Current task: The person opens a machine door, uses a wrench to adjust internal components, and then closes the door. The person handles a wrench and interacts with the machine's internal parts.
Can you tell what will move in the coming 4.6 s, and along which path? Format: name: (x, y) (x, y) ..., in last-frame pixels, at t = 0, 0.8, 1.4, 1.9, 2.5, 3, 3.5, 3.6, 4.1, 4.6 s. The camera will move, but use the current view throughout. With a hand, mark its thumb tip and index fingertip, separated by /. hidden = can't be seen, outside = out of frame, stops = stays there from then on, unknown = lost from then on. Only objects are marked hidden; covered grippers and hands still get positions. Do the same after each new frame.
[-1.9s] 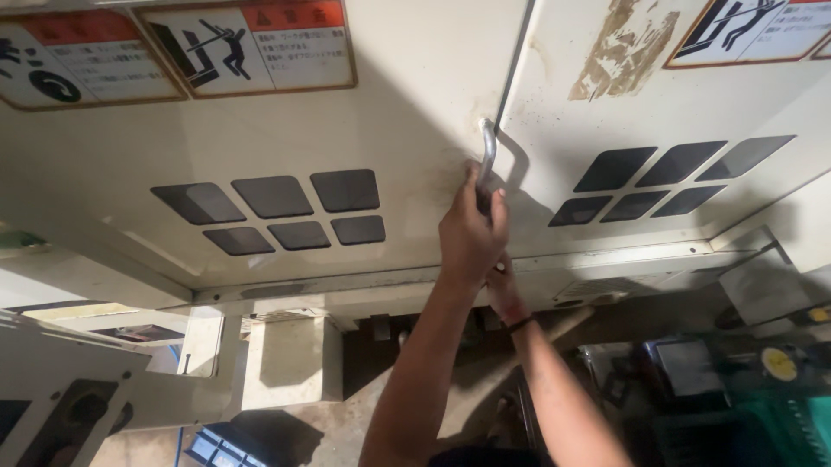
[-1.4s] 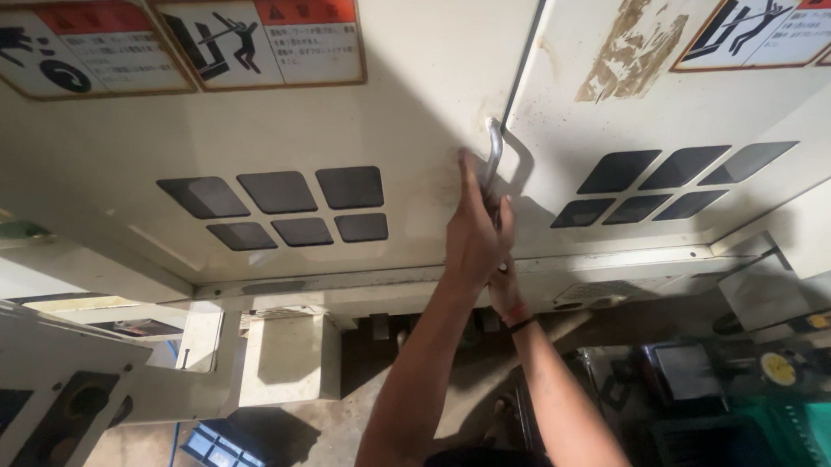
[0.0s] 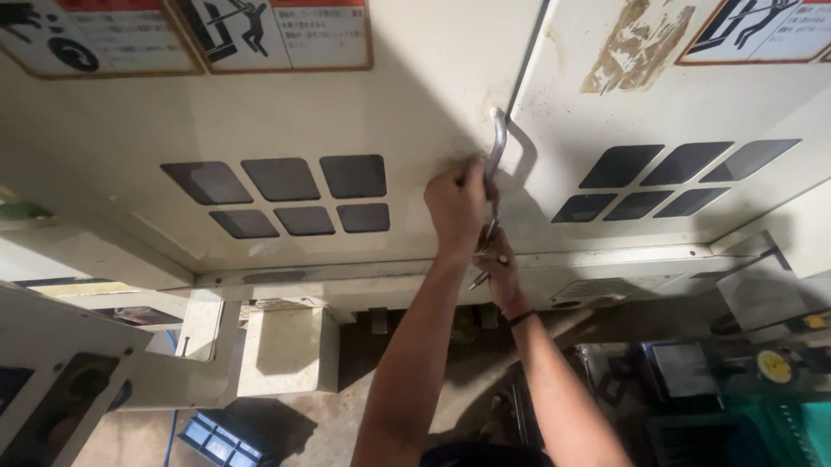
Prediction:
cream sliding machine door with warning labels: (293, 122) (293, 122) (287, 125) (251, 129) (179, 128) (189, 135) (196, 142) (195, 137) stops
cream sliding machine door with tape residue: (658, 115) (658, 115) (661, 114) (697, 116) (668, 115) (664, 123) (681, 122) (686, 116) (678, 121) (678, 121)
metal wrench and hex key bunch: (484, 271) (484, 271) (500, 253) (490, 268) (489, 263) (495, 269) (506, 271) stops
left hand: (478, 157)/(493, 184) (477, 153)/(486, 168) (505, 164)/(497, 182) (454, 169)/(448, 177) (386, 171)/(387, 187) (387, 172)/(389, 189) (411, 196)/(404, 200) (415, 195)/(407, 200) stops
right hand: (476, 258)/(478, 236) (478, 260)/(479, 234) (488, 243)/(487, 240) (486, 253)/(487, 244) (490, 250)/(487, 250) (496, 256)/(493, 240) (505, 258)/(503, 242) stops

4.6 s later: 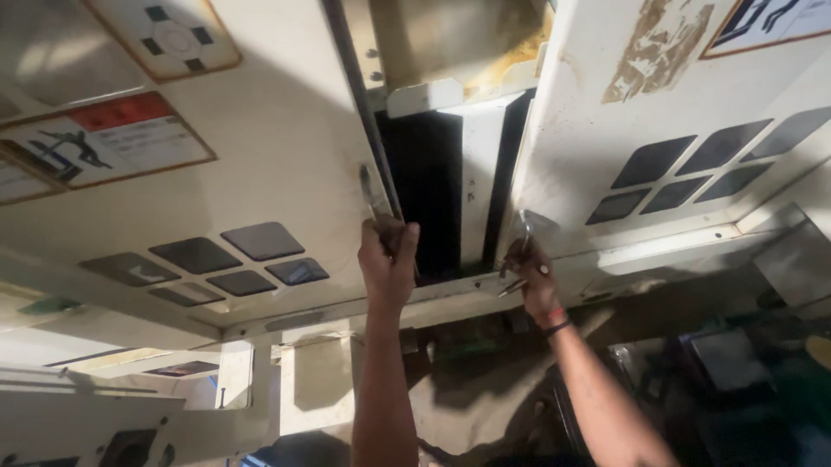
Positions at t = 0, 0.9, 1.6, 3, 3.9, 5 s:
cream sliding machine door with warning labels: (184, 202) (184, 200) (182, 202) (187, 199) (189, 198) (143, 225)
cream sliding machine door with tape residue: (670, 114) (671, 112) (665, 113) (665, 117) (666, 117) (689, 137)
metal wrench and hex key bunch: (517, 280) (518, 281) (517, 282) (517, 281) (518, 281) (581, 266)
left hand: (413, 225)/(401, 231) (414, 227)/(400, 228) (413, 227)/(399, 232) (415, 228)/(398, 228) (413, 228)/(398, 227) (309, 247)/(289, 256)
right hand: (519, 269)/(515, 251) (519, 272)/(515, 250) (518, 274)/(513, 251) (521, 274)/(515, 251) (519, 274)/(515, 250) (595, 250)/(590, 243)

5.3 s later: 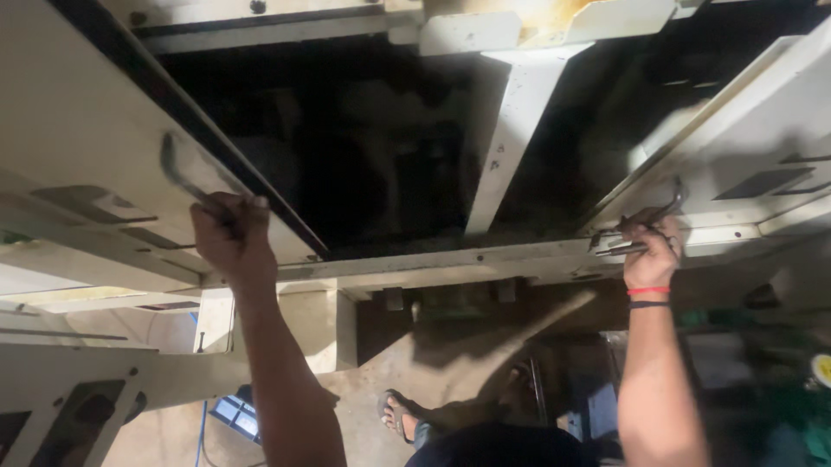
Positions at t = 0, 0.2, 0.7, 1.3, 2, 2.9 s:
cream sliding machine door with warning labels: (71, 149) (57, 156) (52, 171) (170, 122) (246, 120) (254, 116)
cream sliding machine door with tape residue: (766, 136) (765, 133) (748, 150) (760, 108) (706, 104) (677, 99)
metal wrench and hex key bunch: (621, 245) (621, 245) (614, 245) (560, 250) (506, 252) (505, 259)
left hand: (261, 201)/(237, 208) (234, 205)/(213, 214) (231, 199)/(215, 218) (410, 184)/(391, 194) (510, 194)/(488, 185) (520, 188)/(496, 186)
right hand: (643, 231)/(642, 220) (643, 232)/(643, 219) (638, 231)/(653, 205) (579, 236)/(584, 220) (492, 246)/(504, 231) (506, 246)/(504, 220)

